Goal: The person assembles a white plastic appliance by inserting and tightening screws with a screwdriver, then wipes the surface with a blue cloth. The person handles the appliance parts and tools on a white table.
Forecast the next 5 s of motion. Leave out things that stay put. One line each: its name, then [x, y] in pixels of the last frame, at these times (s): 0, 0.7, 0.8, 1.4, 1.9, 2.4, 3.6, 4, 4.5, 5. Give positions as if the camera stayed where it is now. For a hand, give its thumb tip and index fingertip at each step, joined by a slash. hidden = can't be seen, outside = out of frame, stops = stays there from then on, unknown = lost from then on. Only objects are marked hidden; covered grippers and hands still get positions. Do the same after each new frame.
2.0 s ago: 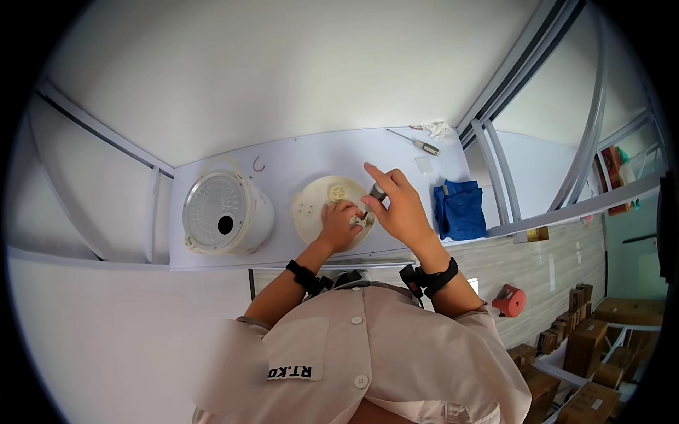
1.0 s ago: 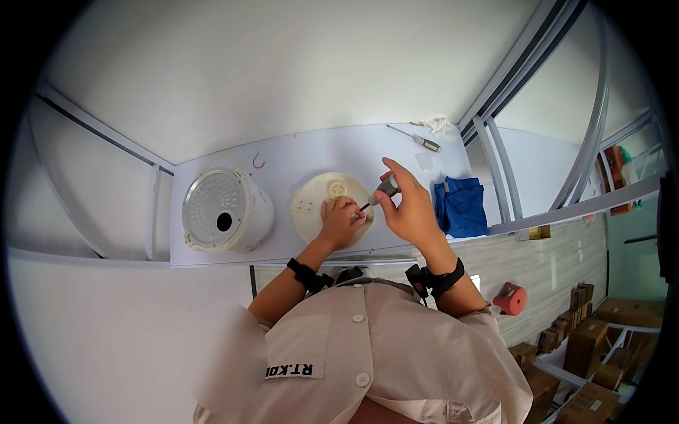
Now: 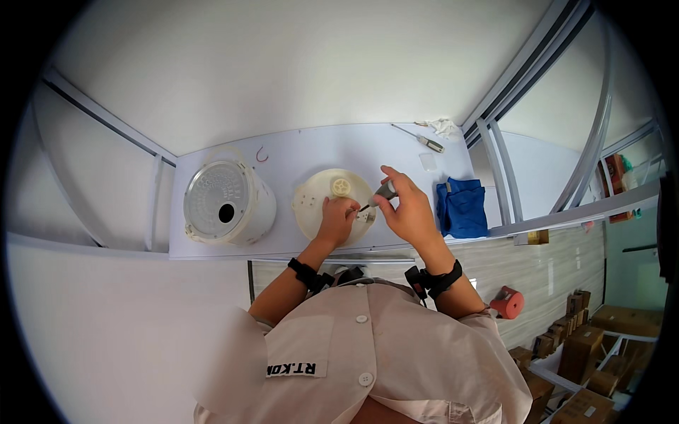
grey-handled screwdriver: [383, 194] [377, 192] [374, 193] [373, 190] [372, 187] [372, 185] [364, 182] [360, 180] [365, 185] [367, 187]
right hand: [374, 199]/[382, 170] [362, 194]/[378, 173] [363, 193]/[374, 174] [365, 199]/[369, 167] [366, 195]/[372, 161] [367, 190]/[368, 166] [354, 183]/[356, 154] [351, 185]/[352, 158] [365, 185]/[361, 159] [363, 191]/[360, 168]

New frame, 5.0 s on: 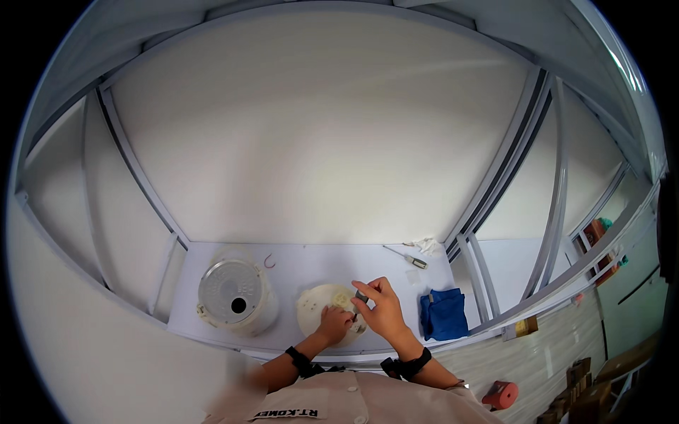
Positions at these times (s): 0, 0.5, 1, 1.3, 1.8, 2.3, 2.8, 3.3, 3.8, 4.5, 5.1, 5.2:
grey-handled screwdriver: [361, 298] [359, 294] [366, 294] [369, 292] [383, 292] [374, 303] [370, 301] [363, 307] [365, 307] [369, 304] stops
left hand: [351, 324]/[352, 323] [351, 324]/[352, 324] [352, 326]/[349, 322] [352, 325]/[348, 321] [349, 319]/[346, 318] [342, 308]/[340, 306] [338, 316]/[340, 321] [350, 338]/[350, 325] [358, 333]/[353, 325] [363, 328]/[356, 320] stops
right hand: [357, 301]/[356, 282] [355, 300]/[360, 277] [360, 297]/[365, 274] [362, 296]/[368, 273] [378, 293]/[386, 270] [368, 306]/[374, 284] [364, 305]/[369, 283] [359, 312]/[359, 290] [360, 312]/[360, 292] [364, 308]/[366, 289] [358, 308]/[369, 287] [357, 307]/[366, 286]

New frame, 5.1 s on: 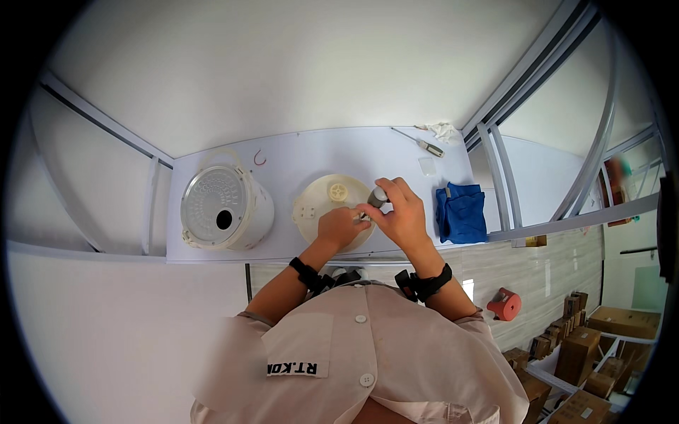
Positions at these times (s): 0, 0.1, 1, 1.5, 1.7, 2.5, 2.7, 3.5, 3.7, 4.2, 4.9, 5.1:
grey-handled screwdriver: [376, 199] [372, 198] [371, 198] [371, 195] [370, 197] [367, 195] [372, 193] [363, 207] [358, 206] [356, 203] [360, 194] [361, 192]
right hand: [363, 206]/[376, 180] [361, 205]/[372, 179] [364, 202]/[364, 173] [368, 199]/[365, 167] [370, 200]/[364, 173] [366, 200]/[359, 176] [366, 196]/[363, 172] [359, 211]/[349, 194] [355, 214]/[344, 195] [353, 209]/[343, 187] [360, 204]/[355, 170] [362, 203]/[357, 170]

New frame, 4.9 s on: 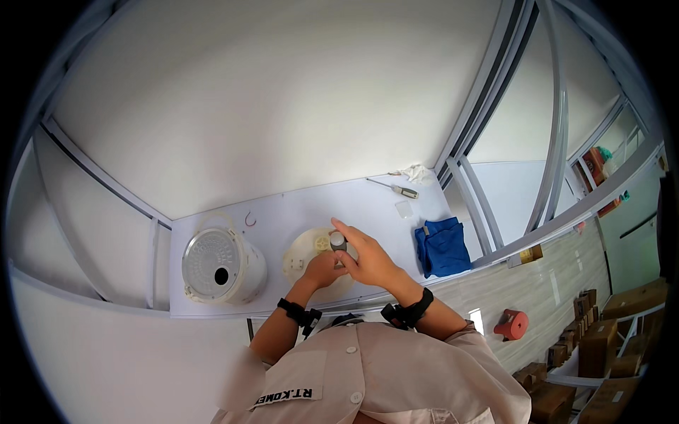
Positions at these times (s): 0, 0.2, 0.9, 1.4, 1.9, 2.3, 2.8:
grey-handled screwdriver: [338, 244] [339, 243] [368, 235] [372, 234] [362, 236] [361, 237] [368, 237]
left hand: [348, 269]/[345, 265] [349, 267]/[343, 265] [340, 254]/[336, 256] [327, 250]/[330, 249] [336, 279]/[322, 270] [351, 300]/[340, 276] [359, 276]/[340, 250]
right hand: [340, 253]/[331, 223] [342, 252]/[332, 223] [365, 240]/[368, 213] [373, 237]/[379, 210] [362, 238]/[366, 210] [360, 239]/[366, 212] [368, 239]/[374, 213]

